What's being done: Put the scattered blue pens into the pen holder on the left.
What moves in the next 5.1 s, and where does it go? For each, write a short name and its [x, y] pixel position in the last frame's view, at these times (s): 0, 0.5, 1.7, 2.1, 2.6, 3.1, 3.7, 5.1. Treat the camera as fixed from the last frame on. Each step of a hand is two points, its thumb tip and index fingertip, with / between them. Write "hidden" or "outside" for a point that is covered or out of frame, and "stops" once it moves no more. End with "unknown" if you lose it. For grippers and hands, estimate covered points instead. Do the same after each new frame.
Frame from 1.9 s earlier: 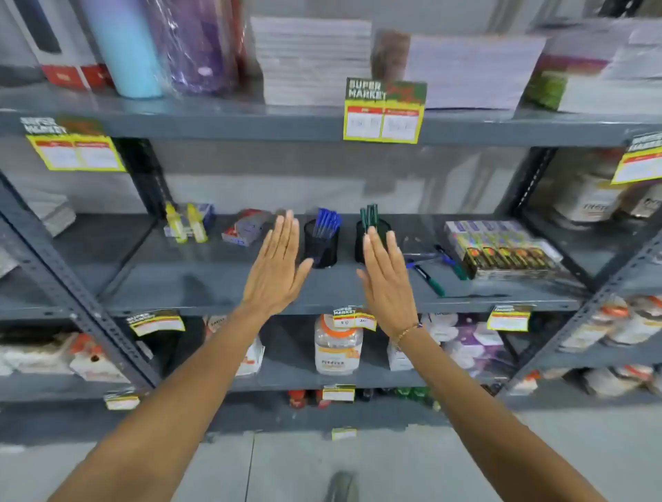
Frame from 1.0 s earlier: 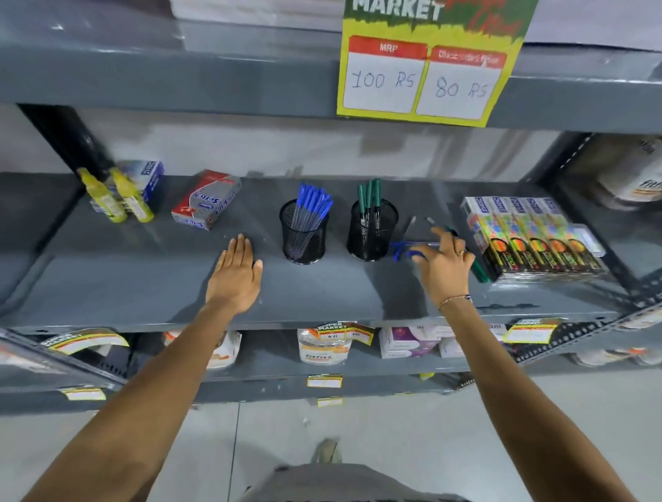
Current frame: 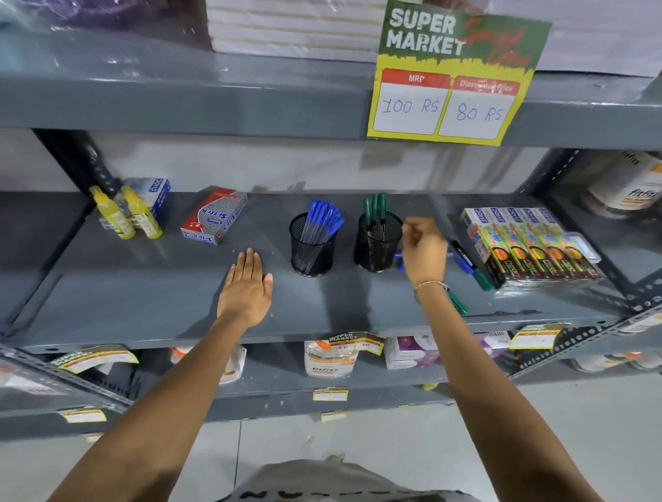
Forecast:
blue pen: [422, 255] [424, 252] [325, 234] hidden hidden hidden hidden hidden
blue pen: [457, 257] [457, 257] [457, 257] [457, 257] [450, 249] [474, 184] hidden hidden
right hand: [408, 227]/[409, 223] [407, 258]/[403, 256] [336, 215]/[341, 204] [449, 247]/[450, 252] [454, 265]/[470, 267] [467, 174]/[466, 186] [343, 223]/[348, 206] [423, 247]/[417, 247]

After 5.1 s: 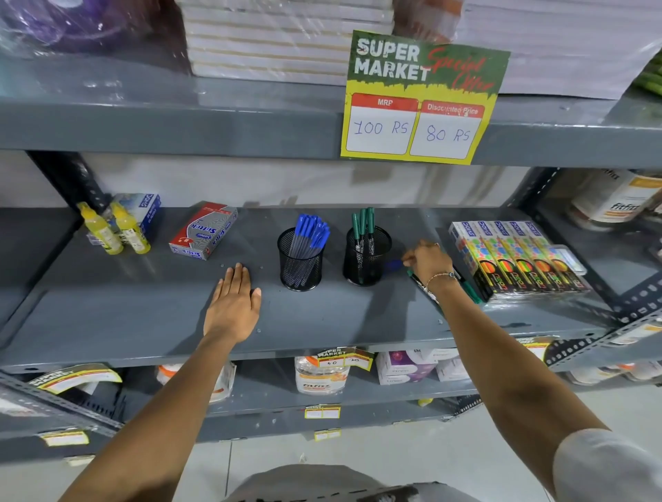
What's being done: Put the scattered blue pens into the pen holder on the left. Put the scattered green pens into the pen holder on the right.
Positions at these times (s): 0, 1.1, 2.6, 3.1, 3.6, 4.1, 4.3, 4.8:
green pen: [424, 289] [424, 289] [367, 237] hidden hidden hidden hidden hidden
green pen: [469, 289] [469, 289] [469, 289] [448, 273] [434, 261] [370, 240] [362, 238] hidden
right hand: [411, 261]/[406, 261] [335, 240]/[343, 227] [372, 224]/[382, 231] [460, 289]/[470, 285] [448, 243]/[460, 252] [387, 205]/[396, 210] [376, 217]/[386, 228] [378, 219]/[385, 223]

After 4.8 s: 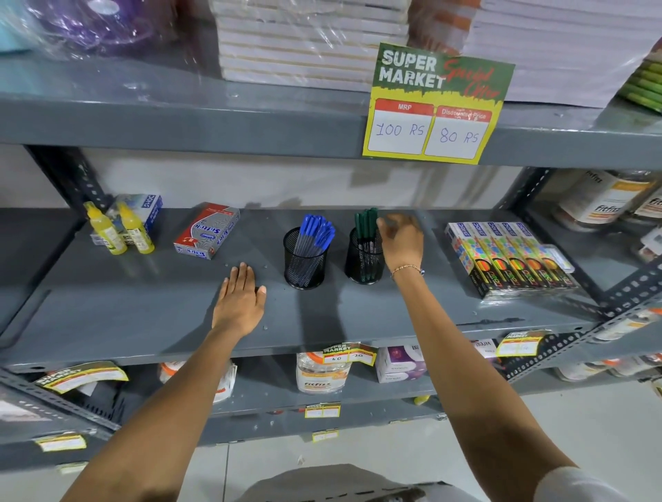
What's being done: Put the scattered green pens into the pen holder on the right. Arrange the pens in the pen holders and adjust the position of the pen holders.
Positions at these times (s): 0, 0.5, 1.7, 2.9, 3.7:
black mesh holder with blue pens: [305, 259] [305, 259] [305, 259] [306, 259] [315, 299]
black mesh holder with green pens: [365, 256] [365, 256] [365, 256] [374, 255] [390, 309]
left hand: [260, 284]/[245, 267] [317, 226]/[318, 201] [359, 225]/[356, 194] [322, 281]/[297, 257] [331, 328]/[304, 294]
right hand: [381, 219]/[387, 223] [328, 234]/[331, 240] [381, 219]/[384, 213] [352, 279]/[380, 251] [367, 326]/[397, 292]

